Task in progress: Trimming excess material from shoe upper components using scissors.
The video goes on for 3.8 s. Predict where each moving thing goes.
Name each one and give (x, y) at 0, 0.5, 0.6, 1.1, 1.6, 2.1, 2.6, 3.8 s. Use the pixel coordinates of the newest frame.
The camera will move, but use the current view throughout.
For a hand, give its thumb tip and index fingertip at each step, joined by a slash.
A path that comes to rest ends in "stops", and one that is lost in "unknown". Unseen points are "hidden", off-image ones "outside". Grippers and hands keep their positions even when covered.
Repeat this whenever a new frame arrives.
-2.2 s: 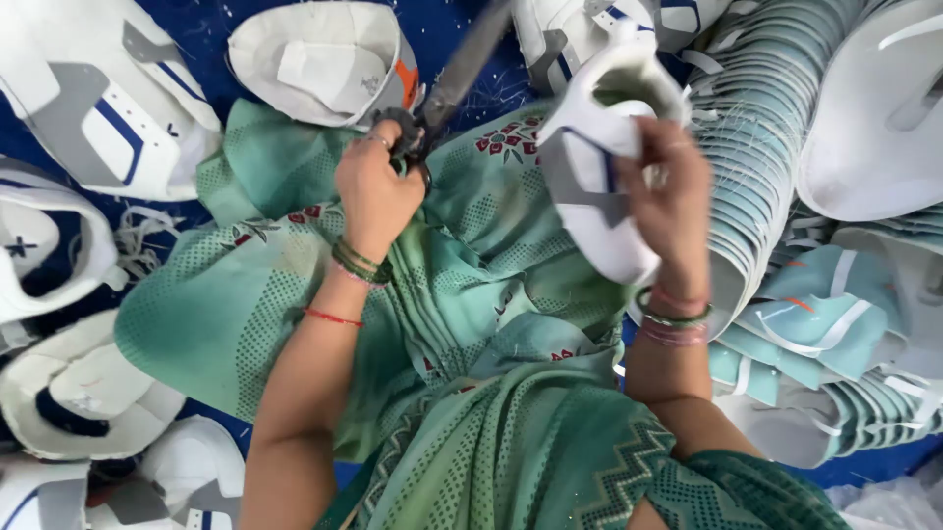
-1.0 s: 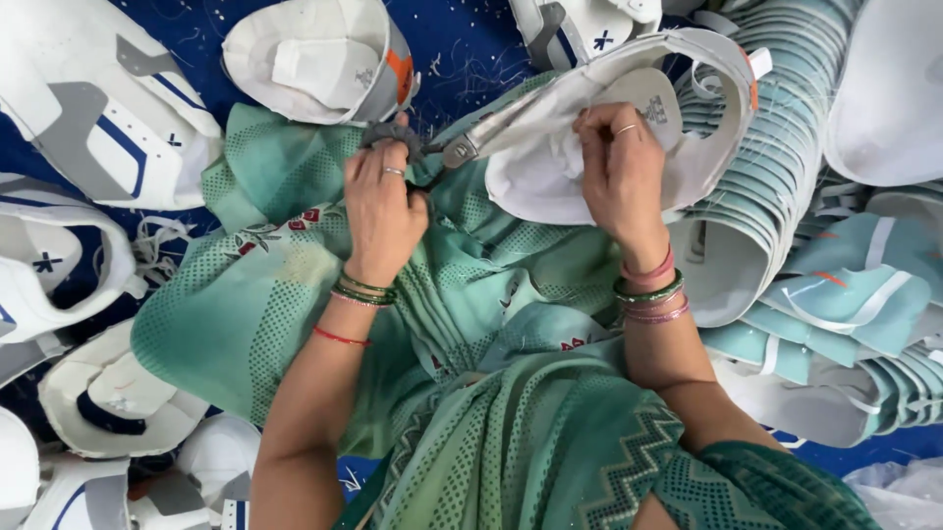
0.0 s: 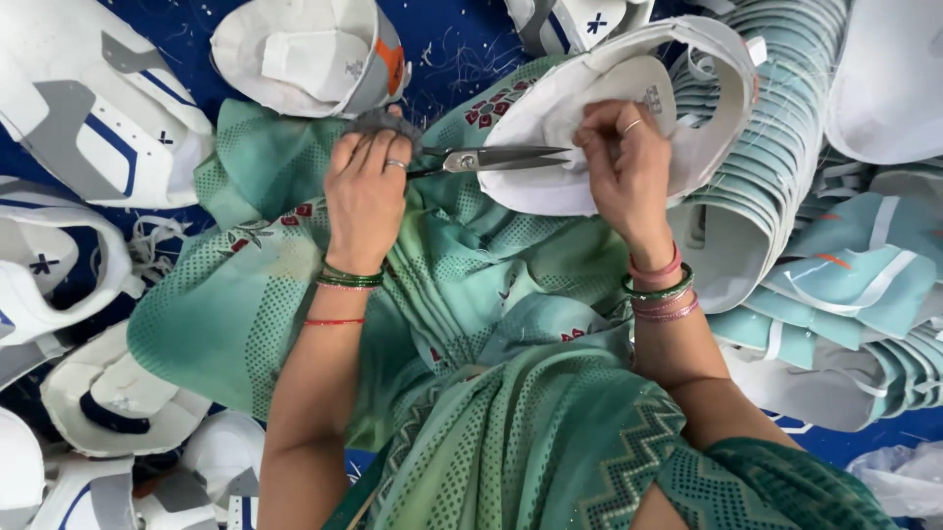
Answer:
large metal scissors: (461, 160) (459, 150) (469, 153) (482, 54) (252, 61) (260, 120) (445, 138) (565, 185)
white shoe upper with grey and blue trim: (619, 118) (622, 121) (620, 117) (587, 134) (419, 59) (480, 57) (581, 116) (633, 134)
left hand: (393, 163)/(403, 141) (394, 150)/(399, 131) (406, 154)/(410, 136) (519, 122)/(480, 91) (365, 111)/(345, 112) (315, 167)/(286, 151) (485, 189)/(450, 169) (521, 219)/(506, 180)
right hand: (590, 130)/(594, 125) (585, 131)/(591, 133) (583, 135)/(587, 133) (497, 272)/(494, 255) (501, 139)/(488, 45) (625, 28)/(506, 5) (593, 199)/(586, 127) (688, 151)/(695, 141)

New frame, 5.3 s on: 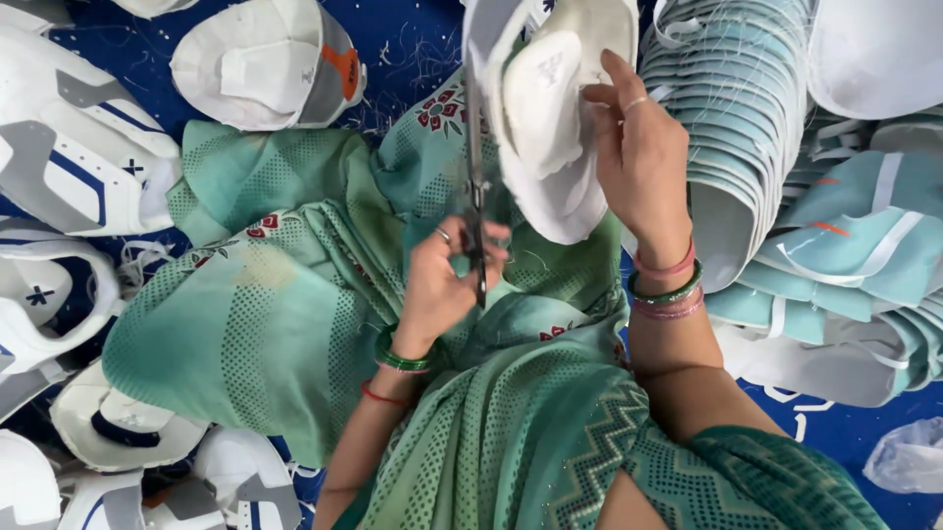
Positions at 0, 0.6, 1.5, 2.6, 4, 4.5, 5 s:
large metal scissors: (476, 191) (520, 238) (443, 200) (396, 196) (372, 199) (379, 233) (363, 244)
white shoe upper with grey and blue trim: (553, 103) (531, 120) (512, 129) (496, 141) outside (487, 5) (452, 48)
left hand: (495, 262)/(491, 235) (517, 331)/(524, 307) (508, 242)/(471, 233) (477, 233)/(454, 222) (360, 269)/(338, 242) (375, 310)/(381, 281) (396, 315)/(390, 290)
right hand: (601, 114)/(608, 58) (593, 103)/(583, 94) (644, 103)/(662, 93) (640, 95)/(632, 61) (480, 105)/(479, 80) (480, 135)/(473, 100) (502, 117)/(490, 87)

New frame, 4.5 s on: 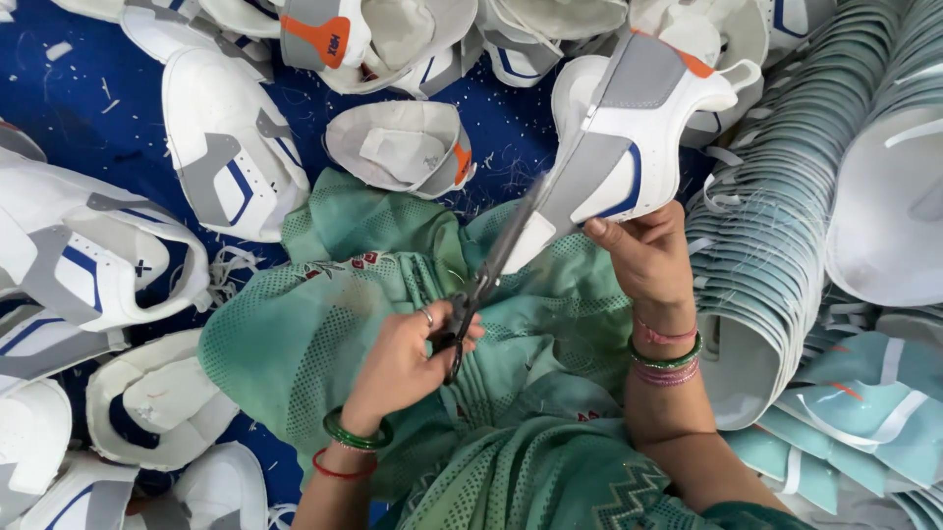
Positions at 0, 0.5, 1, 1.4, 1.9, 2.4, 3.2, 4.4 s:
large metal scissors: (483, 280) (466, 286) (421, 261) (388, 275) (344, 293) (432, 217) (515, 226) (495, 253)
white shoe upper with grey and blue trim: (626, 140) (588, 160) (529, 236) hidden hidden hidden hidden hidden
white shoe upper with grey and blue trim: (398, 147) (398, 147) (398, 147) (398, 147) (485, 180) (589, 240) (631, 203) hidden
left hand: (459, 344)/(473, 320) (476, 354)/(477, 330) (489, 325)/(469, 302) outside (396, 322)/(377, 303) (511, 287)/(498, 263) (539, 286)/(529, 262) (531, 308)/(521, 288)
right hand: (593, 224)/(596, 198) (613, 216)/(607, 193) (586, 213)/(554, 191) (503, 204)/(499, 189) (491, 157)/(491, 135) (706, 235)/(640, 200) (647, 297)/(626, 298) unknown

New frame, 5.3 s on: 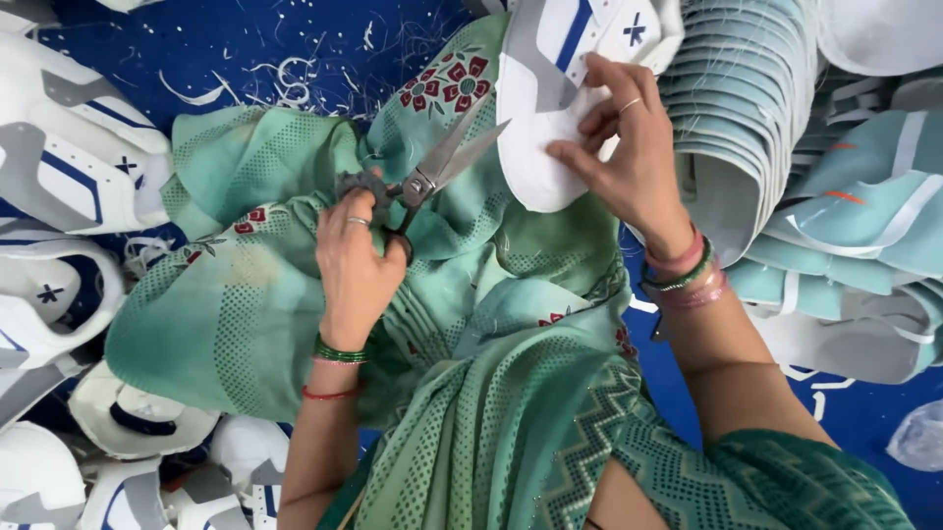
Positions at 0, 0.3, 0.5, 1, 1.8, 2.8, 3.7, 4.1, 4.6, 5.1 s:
large metal scissors: (418, 185) (422, 184) (401, 189) (408, 209) (433, 189) (444, 185) (399, 150) (405, 118) (409, 188) (375, 138)
white shoe upper with grey and blue trim: (582, 81) (544, 97) (517, 102) (514, 108) (512, 104) (518, 101) (592, 83) (547, 79) (549, 84) (540, 86)
left hand: (389, 237)/(375, 188) (406, 241)/(389, 187) (386, 243)/(368, 198) (358, 247)/(349, 211) (371, 214)/(369, 192) (375, 211)/(377, 188) (485, 202)/(443, 174) (455, 165)/(427, 151) (359, 225)/(348, 190) (404, 196)/(371, 161)
right hand: (562, 137)/(588, 65) (542, 120)/(562, 52) (529, 136)/(513, 117) (563, 159)/(551, 140) (557, 155)/(551, 145) (583, 152)/(581, 146) (620, 102)/(636, 54) (527, 147)/(520, 106) (526, 91)/(524, 95) (519, 186)/(503, 185)

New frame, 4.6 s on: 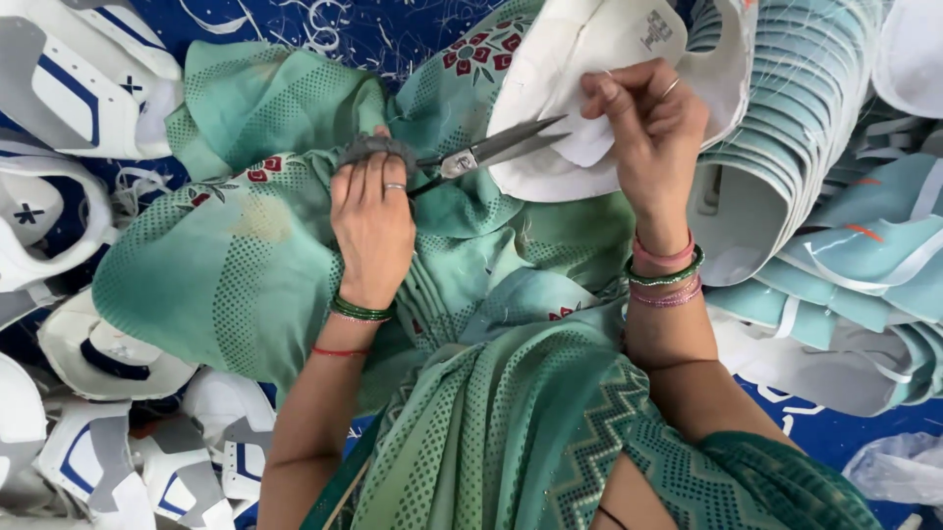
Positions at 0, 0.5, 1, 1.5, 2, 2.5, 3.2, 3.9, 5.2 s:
large metal scissors: (458, 163) (435, 105) (475, 74) (408, 142) (396, 84) (391, 54) (364, 195) (438, 240) outside
white shoe upper with grey and blue trim: (619, 81) (614, 82) (640, 80) (636, 71) (637, 76) (616, 104) (523, 94) (555, 12) hidden
left hand: (400, 192)/(397, 155) (453, 171)/(428, 128) (514, 144)/(501, 121) (342, 172)/(339, 135) (439, 161)/(411, 133) (502, 154)/(474, 125) (356, 242)/(334, 224) (427, 308)/(411, 255) outside
right hand: (607, 84)/(603, 88) (582, 181)/(566, 177) (542, 110)/(536, 92) (549, 92)/(549, 83) (588, 87)/(587, 94) (742, 181)/(671, 149) (607, 131)/(519, 100) (593, 116)/(548, 112) (393, 181)/(373, 171)

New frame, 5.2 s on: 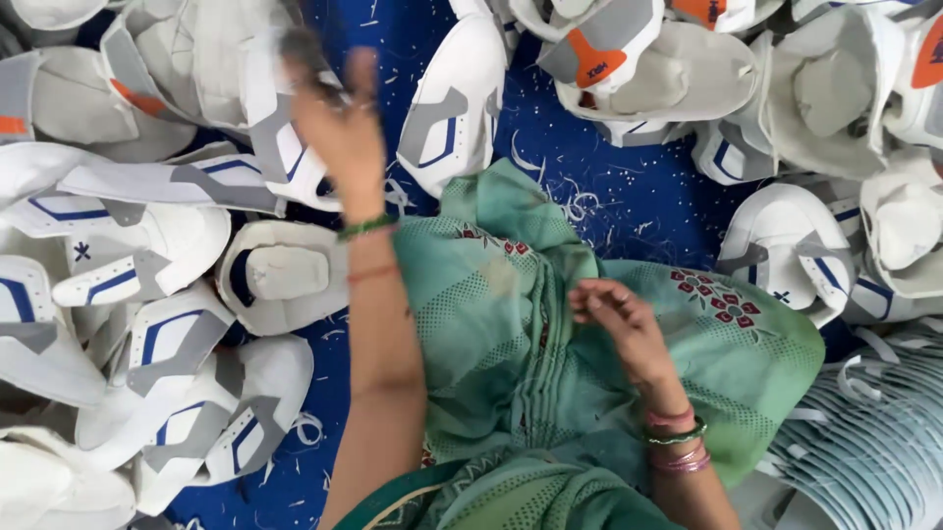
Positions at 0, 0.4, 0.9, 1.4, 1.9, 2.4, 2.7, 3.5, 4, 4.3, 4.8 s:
large metal scissors: (309, 62) (419, 39) (597, 184) (626, 225) (439, 130) (312, 201) (589, 283) (661, 334) (882, 282) (754, 274) (657, 313)
white shoe upper with grey and blue trim: (454, 106) (486, 77) (656, 296) (707, 288) (560, 200) hidden hidden hidden hidden hidden hidden
white shoe upper with grey and blue trim: (917, 74) (917, 74) hidden hidden hidden outside (875, 151) outside outside outside (823, 390)
left hand: (351, 67)/(304, 44) (471, 96)/(451, 95) (607, 264)/(600, 249) (628, 307)/(634, 276) (417, 223)/(428, 202) (391, 239)/(382, 198) (607, 312)/(606, 286) (618, 434)/(671, 398) (801, 380)/(852, 378) (740, 380)/(765, 352) (679, 363)/(676, 320)
right hand: (597, 300)/(584, 283) (587, 309)/(577, 291) (736, 307)/(736, 277) (734, 410)/(717, 399) (764, 360)/(761, 357) outside (734, 221)/(743, 233) outside outside outside (888, 368)/(890, 350)

